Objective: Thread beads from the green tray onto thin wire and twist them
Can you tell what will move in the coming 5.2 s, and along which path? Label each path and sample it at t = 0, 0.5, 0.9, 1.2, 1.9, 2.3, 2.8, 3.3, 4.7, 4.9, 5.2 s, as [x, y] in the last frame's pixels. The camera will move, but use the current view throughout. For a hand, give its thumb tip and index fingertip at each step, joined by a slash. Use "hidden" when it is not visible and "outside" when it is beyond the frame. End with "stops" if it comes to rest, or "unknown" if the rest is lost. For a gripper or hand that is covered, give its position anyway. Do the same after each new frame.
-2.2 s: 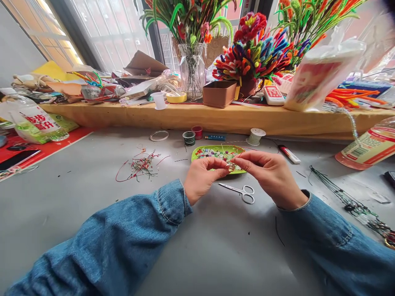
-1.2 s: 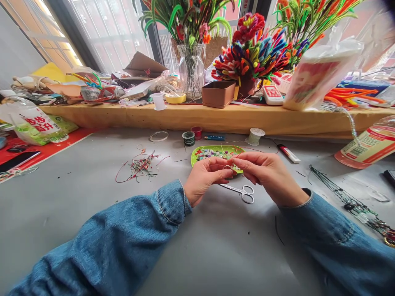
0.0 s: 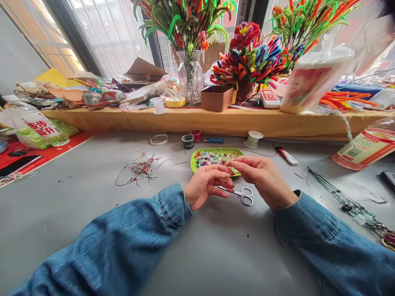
thin red cord: [228, 166] [231, 175] [229, 179] [227, 181] [237, 202] [231, 199] [228, 182] [217, 172] [224, 180] stops
small metal ring charm: [225, 178] [230, 189] hidden hidden hidden hidden hidden [215, 175] [222, 181] stops
left hand: [229, 174]/[232, 176] [236, 182]/[231, 184] [239, 194]/[239, 196] [233, 187]/[229, 191] [244, 216]/[242, 219] [244, 228]/[245, 229] [227, 182]/[227, 185] [215, 167]/[215, 171] [227, 186]/[229, 176] stops
right hand: [232, 163]/[228, 169] [234, 170]/[231, 175] [230, 175]/[226, 186] [229, 173]/[225, 182] [233, 179]/[227, 181] [202, 93]/[198, 92] [226, 150]/[219, 150] [223, 173]/[221, 181] [226, 181]/[225, 188] [225, 178]/[224, 185] [225, 177]/[225, 184]

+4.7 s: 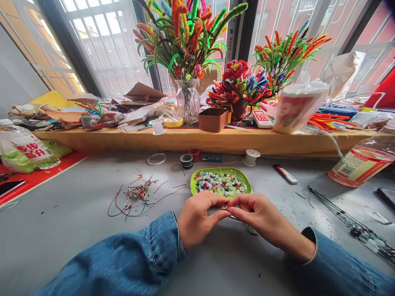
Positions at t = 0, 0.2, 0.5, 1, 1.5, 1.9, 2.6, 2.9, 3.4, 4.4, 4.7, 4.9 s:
thin red cord: [227, 207] [226, 206] [226, 205] [226, 200] [223, 201] [224, 203] [225, 205] [223, 204] [222, 204] [220, 211] [227, 202] [222, 198]
left hand: [231, 214]/[232, 201] [229, 212]/[231, 204] [232, 213]/[231, 203] [224, 201]/[226, 201] [221, 200]/[221, 202] [222, 200]/[223, 206] [224, 202]/[224, 211] [221, 199]/[219, 211] [221, 193]/[222, 204] [227, 203]/[224, 211] [228, 204]/[226, 208] [219, 193]/[219, 193]
right hand: [229, 208]/[229, 215] [228, 206]/[228, 212] [228, 205]/[228, 211] [230, 202]/[228, 208] [229, 203]/[228, 210] [230, 203]/[228, 209] [229, 207]/[227, 213] [229, 207]/[228, 215] [227, 206]/[226, 213] [229, 220]/[220, 223] [229, 199]/[230, 206] [229, 203]/[229, 209]

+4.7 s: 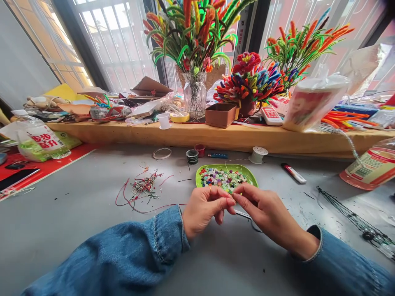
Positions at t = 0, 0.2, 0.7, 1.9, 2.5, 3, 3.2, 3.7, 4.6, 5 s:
thin red cord: [233, 197] [228, 193] [229, 201] [234, 207] [244, 194] [227, 197] [227, 194] [228, 191] [224, 189] [224, 190]
small metal ring charm: hidden hidden [225, 203] [231, 207] [225, 202] [221, 197] [222, 197] hidden hidden [217, 189]
left hand: [234, 199]/[232, 203] [225, 188]/[224, 188] [238, 207]/[231, 181] [232, 196]/[225, 183] [225, 185]/[223, 180] [222, 182]/[225, 185] [222, 183]/[227, 188] [228, 190]/[229, 194] [218, 181]/[221, 192] [217, 179]/[223, 192]
right hand: [235, 194]/[235, 201] [235, 198]/[234, 204] [236, 199]/[232, 204] [238, 210]/[226, 180] [272, 186]/[259, 174] [235, 198]/[229, 205] [235, 197]/[231, 203] [233, 193]/[233, 197] [234, 196]/[230, 190] [235, 197]/[230, 196]

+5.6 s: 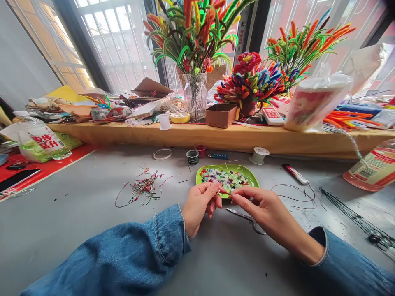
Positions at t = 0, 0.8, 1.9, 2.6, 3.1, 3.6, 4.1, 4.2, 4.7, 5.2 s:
thin red cord: [227, 193] [235, 194] [228, 195] [214, 187] [204, 210] [229, 214] [229, 208] stops
small metal ring charm: hidden hidden [226, 202] [229, 207] [225, 226] [226, 219] [227, 213] stops
left hand: [219, 182]/[226, 192] [232, 197]/[233, 201] [225, 190]/[222, 194] [183, 156]/[182, 156] unknown
right hand: [235, 196]/[231, 204] [243, 192]/[238, 190] [236, 200]/[230, 204] [236, 205]/[232, 209] [232, 220]/[230, 229] [233, 215]/[229, 222] [233, 210]/[233, 215] [234, 210]/[233, 214] [234, 211]/[234, 217] [234, 209]/[233, 212]

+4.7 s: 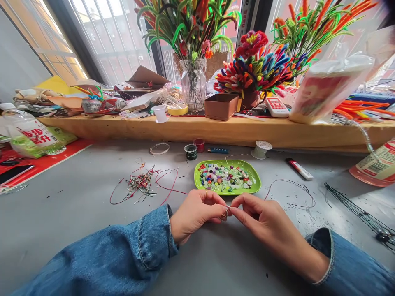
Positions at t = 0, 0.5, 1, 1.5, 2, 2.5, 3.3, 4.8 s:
thin red cord: [228, 207] [229, 205] [239, 192] [230, 203] [241, 189] [236, 199] [228, 203] [229, 204]
small metal ring charm: [225, 214] [226, 214] [221, 203] [223, 204] [223, 208] [222, 211] [222, 207] [227, 209]
left hand: [230, 211]/[229, 209] [232, 210]/[230, 207] [224, 196]/[219, 197] [227, 197]/[224, 199] [228, 201]/[224, 202] [227, 203]/[225, 204] [227, 201]/[224, 201] [230, 202]/[230, 199]
right hand: [234, 209]/[233, 215] [234, 207]/[233, 209] [265, 183]/[262, 181] [241, 208]/[236, 222] [286, 161]/[278, 157] [293, 157]/[281, 153] [236, 205]/[237, 215] [235, 208]/[237, 219]

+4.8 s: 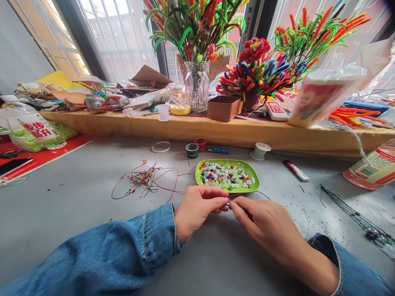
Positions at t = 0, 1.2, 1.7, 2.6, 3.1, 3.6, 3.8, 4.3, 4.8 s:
thin red cord: [230, 201] [232, 200] [229, 198] [228, 198] [232, 199] [244, 182] [248, 181] [226, 194] [231, 197]
small metal ring charm: [227, 206] [228, 206] [225, 203] [222, 203] [222, 202] [220, 198] [218, 195] [221, 203] [228, 209]
left hand: [231, 199]/[230, 196] [231, 199]/[233, 195] [228, 196]/[229, 193] [228, 199]/[232, 196] [228, 197]/[229, 193] [223, 193]/[224, 190] [222, 190]/[222, 187] [226, 195]/[227, 193] [232, 203]/[232, 199]
right hand: [235, 205]/[237, 216] [233, 208]/[222, 206] [230, 202]/[226, 209] [238, 203]/[228, 199] [240, 194]/[232, 200] [294, 170]/[292, 171] [315, 169]/[314, 174] [231, 193]/[220, 189] [231, 195]/[233, 205]

